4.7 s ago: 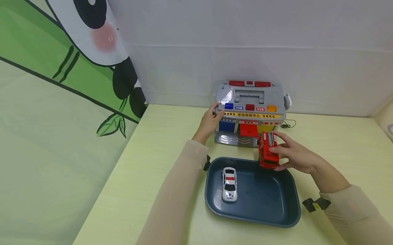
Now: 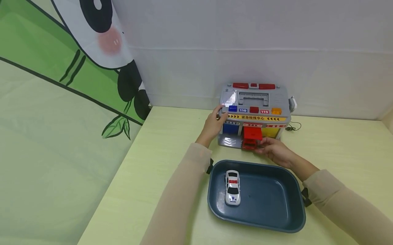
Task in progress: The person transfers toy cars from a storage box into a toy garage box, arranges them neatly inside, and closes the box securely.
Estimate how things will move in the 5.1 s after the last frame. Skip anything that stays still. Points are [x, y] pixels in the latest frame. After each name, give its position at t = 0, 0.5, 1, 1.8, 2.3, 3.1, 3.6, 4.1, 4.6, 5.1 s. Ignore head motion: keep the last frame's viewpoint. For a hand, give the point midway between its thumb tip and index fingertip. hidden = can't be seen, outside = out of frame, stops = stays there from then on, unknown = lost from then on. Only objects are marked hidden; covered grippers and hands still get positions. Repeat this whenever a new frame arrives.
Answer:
right hand: [254, 147] [251, 144] [251, 142] [249, 142] [247, 144] [252, 139] [257, 132] [254, 134] [253, 130] [254, 125]

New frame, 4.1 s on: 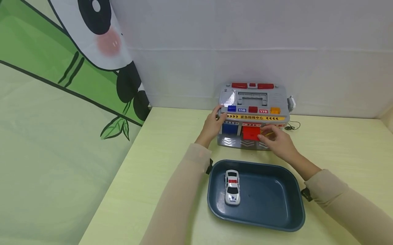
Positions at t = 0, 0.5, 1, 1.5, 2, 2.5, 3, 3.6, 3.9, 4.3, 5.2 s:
left hand: [219, 108] [219, 108] [219, 108] [219, 108] [219, 108] [219, 107] [218, 107] [220, 107] [220, 107] [220, 107] [220, 132]
right hand: [253, 134] [252, 130] [253, 125] [251, 122] [253, 121] [262, 114] [274, 113] stops

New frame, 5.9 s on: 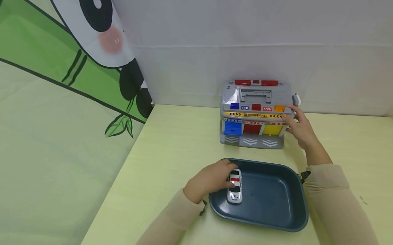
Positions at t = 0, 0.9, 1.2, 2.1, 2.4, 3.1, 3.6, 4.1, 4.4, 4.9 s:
white toy police car: [235, 186] [238, 190] [238, 191] [240, 187] [235, 173] [229, 154] [230, 148] [231, 145] stops
left hand: [230, 177] [231, 185] [233, 186] [238, 178] [232, 164] [226, 145] [226, 140] [226, 137] [228, 137] [227, 133]

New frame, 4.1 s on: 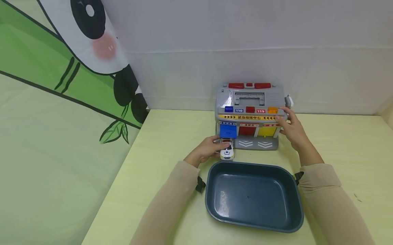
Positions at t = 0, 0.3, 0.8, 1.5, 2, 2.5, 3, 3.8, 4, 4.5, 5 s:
left hand: [222, 140] [223, 139] [222, 136] [220, 138] [217, 136] [214, 133] [213, 132] [211, 118] [217, 119] [221, 118] [220, 117]

